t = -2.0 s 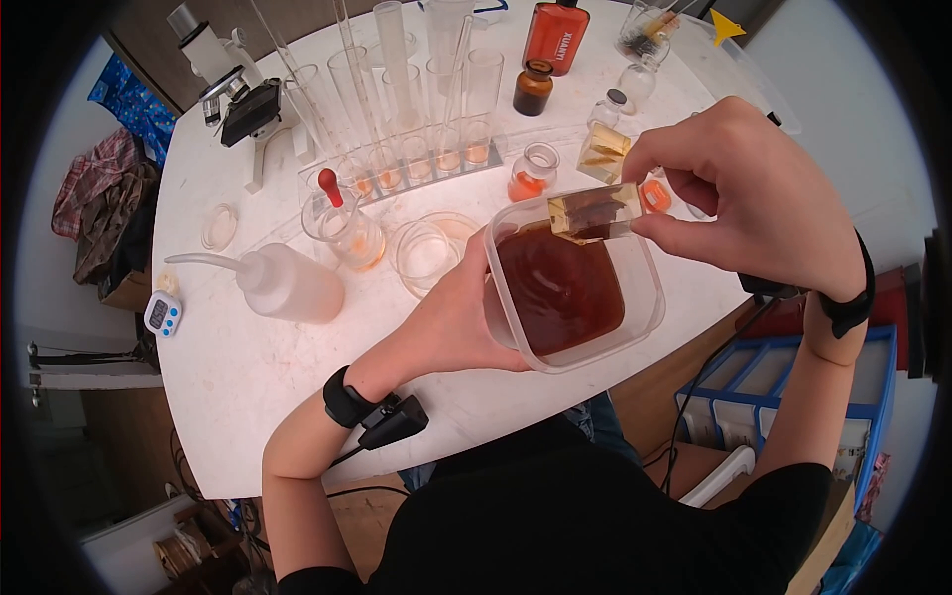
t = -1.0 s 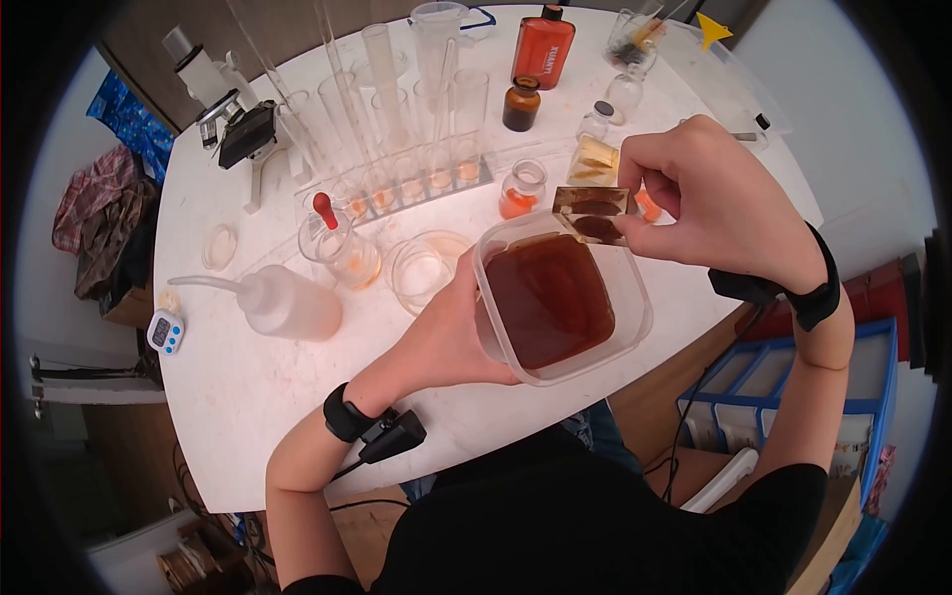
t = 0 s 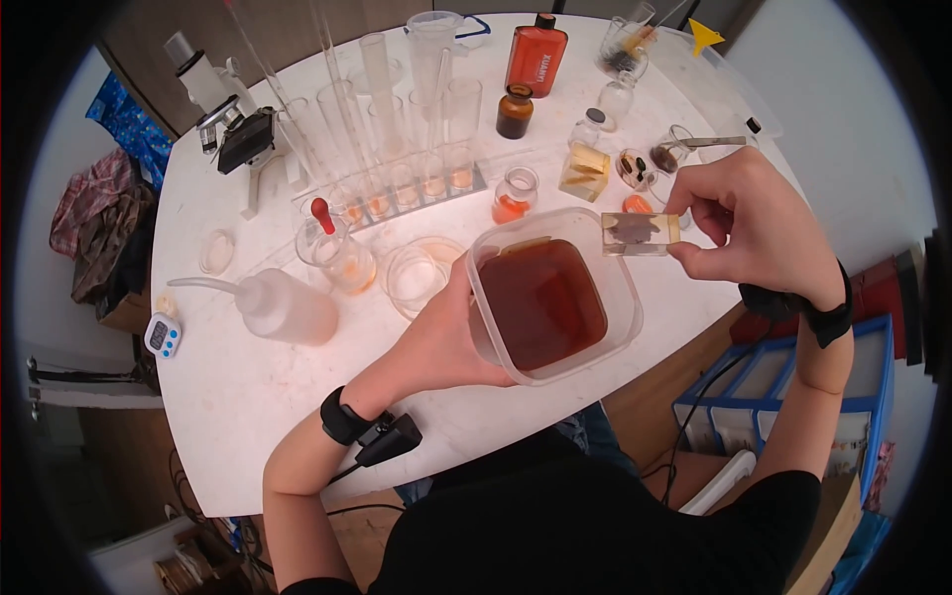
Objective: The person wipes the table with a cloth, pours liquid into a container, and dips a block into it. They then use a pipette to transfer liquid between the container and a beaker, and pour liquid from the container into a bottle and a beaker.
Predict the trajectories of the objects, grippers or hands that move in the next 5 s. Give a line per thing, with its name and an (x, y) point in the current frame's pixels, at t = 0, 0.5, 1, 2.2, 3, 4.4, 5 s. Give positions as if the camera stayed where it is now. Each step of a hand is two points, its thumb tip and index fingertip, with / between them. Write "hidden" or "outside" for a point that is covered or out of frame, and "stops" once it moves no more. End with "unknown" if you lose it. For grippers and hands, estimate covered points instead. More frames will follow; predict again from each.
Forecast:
resin block with dark brown specimen: (640, 234) (602, 120) (593, 144) stops
small glass vial with gray stopper: (588, 129) (588, 129) (588, 129) hidden (618, 154) (605, 75) hidden
right hand: (687, 240)/(697, 216) (626, 111)/(636, 120) (623, 149)/(629, 151) (588, 122)/(606, 115) (676, 146)/(663, 107) (616, 70)/(627, 58) (606, 124)/(611, 112)

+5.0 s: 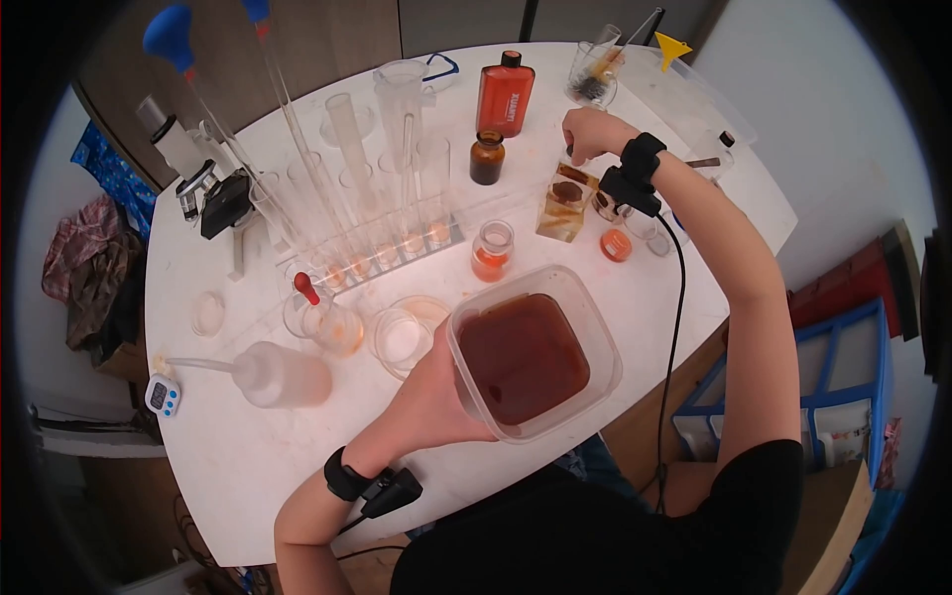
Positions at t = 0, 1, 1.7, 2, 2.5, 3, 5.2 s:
square plastic container: (533, 354) (525, 365) (515, 377) stops
small clear petri dish: (402, 338) (402, 338) (402, 338) (402, 338) (395, 327) (372, 302) (467, 295)
left hand: (513, 432)/(486, 307) (518, 440)/(462, 325) (410, 403)/(398, 344) (404, 360)/(397, 303) (412, 353)/(401, 298) (393, 351)/(372, 258) (480, 343)/(475, 239)
right hand: (579, 161)/(583, 147) (672, 300)/(677, 303) (607, 345)/(611, 351) stops

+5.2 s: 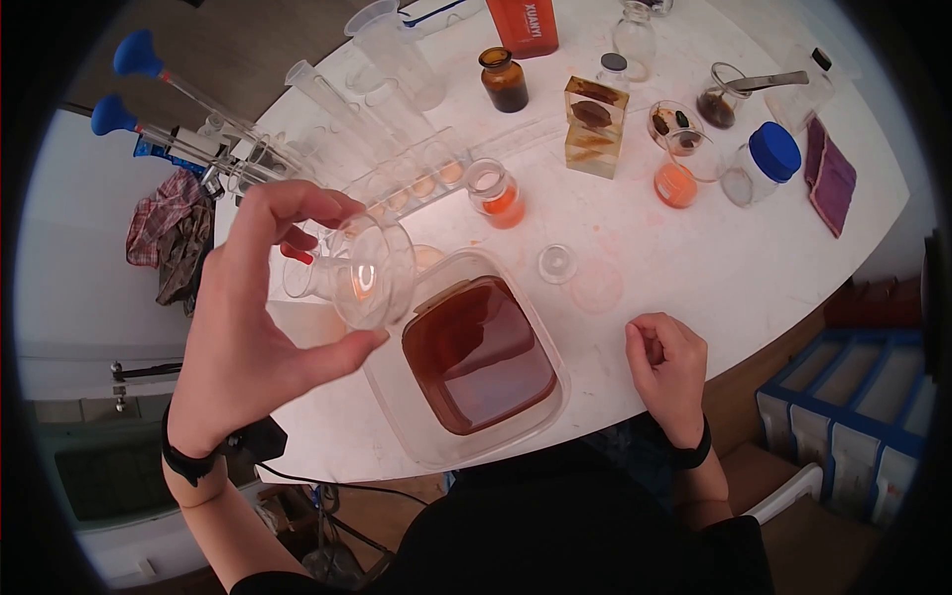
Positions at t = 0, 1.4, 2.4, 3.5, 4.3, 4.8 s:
small clear petri dish: (370, 272) (403, 284) (404, 275) (324, 427) (285, 280) (281, 268)
large clear petri dish: (421, 268) (421, 268) (415, 273) (323, 429) (279, 284) (274, 271)
left hand: (368, 332)/(333, 218) (420, 325)/(407, 242) (407, 310)/(419, 242) (335, 465)/(314, 395) (292, 314)/(278, 251) (293, 303)/(279, 238)

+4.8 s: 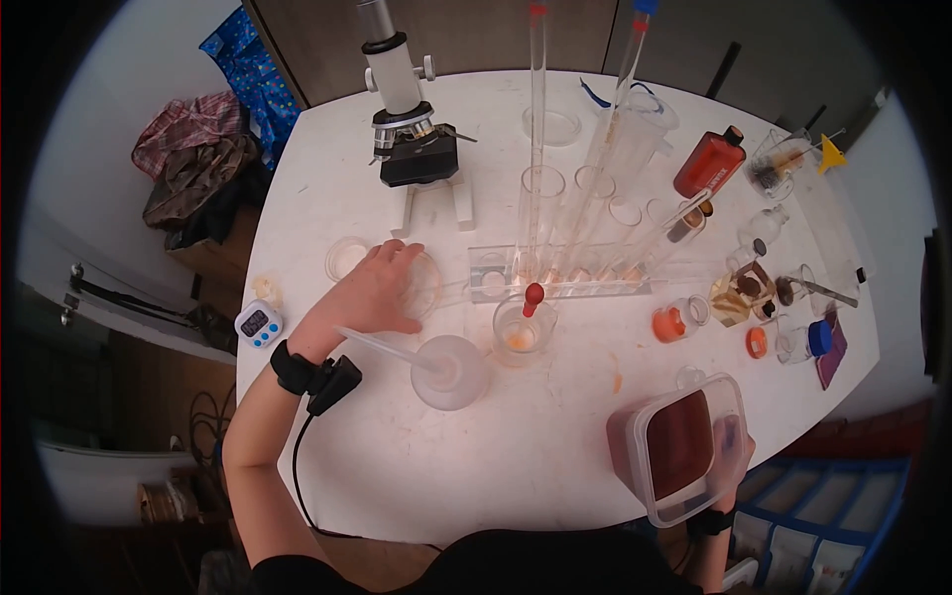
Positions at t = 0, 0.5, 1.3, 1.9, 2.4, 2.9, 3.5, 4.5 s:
glass microscope slide: hidden hidden hidden hidden (395, 193) (406, 189) (376, 228) (679, 438)
left hand: (411, 330)/(421, 247) (392, 332)/(416, 246) (389, 193)/(385, 155) (369, 186)/(362, 175) (408, 200)/(393, 182) (415, 197)/(407, 168) (363, 242)/(356, 223) (651, 482)/(666, 436)

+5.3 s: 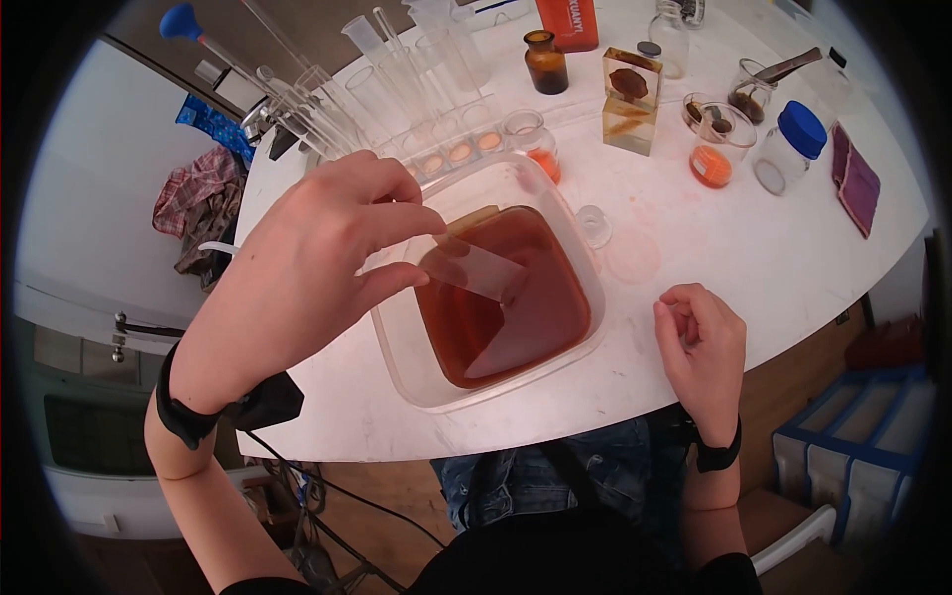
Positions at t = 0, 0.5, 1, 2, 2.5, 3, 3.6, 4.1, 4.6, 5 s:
glass microscope slide: (455, 264) (477, 268) (469, 262) (294, 263) (304, 230) (333, 250) (338, 252) (325, 214) (308, 214) (159, 222)

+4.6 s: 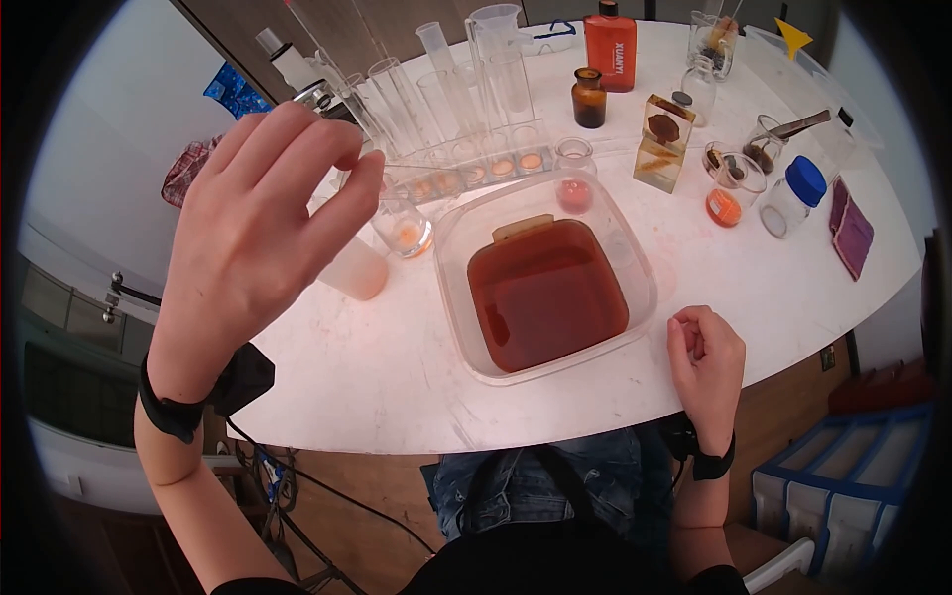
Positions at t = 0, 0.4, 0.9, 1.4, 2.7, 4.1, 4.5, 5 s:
glass microscope slide: (405, 183) (244, 151) (198, 198) (324, 165) (351, 158) hidden hidden hidden
left hand: (328, 197)/(363, 160) (227, 183)/(220, 132) (189, 221)/(180, 211) (315, 178)/(314, 170) (346, 163)/(343, 148) (440, 385)/(420, 223) (518, 380)/(507, 239) (534, 386)/(540, 259)
right hand: (676, 323)/(683, 325) (674, 325)/(681, 325) (673, 332)/(683, 334) (692, 324)/(697, 342) (674, 306)/(678, 312) (672, 329)/(680, 325) stops

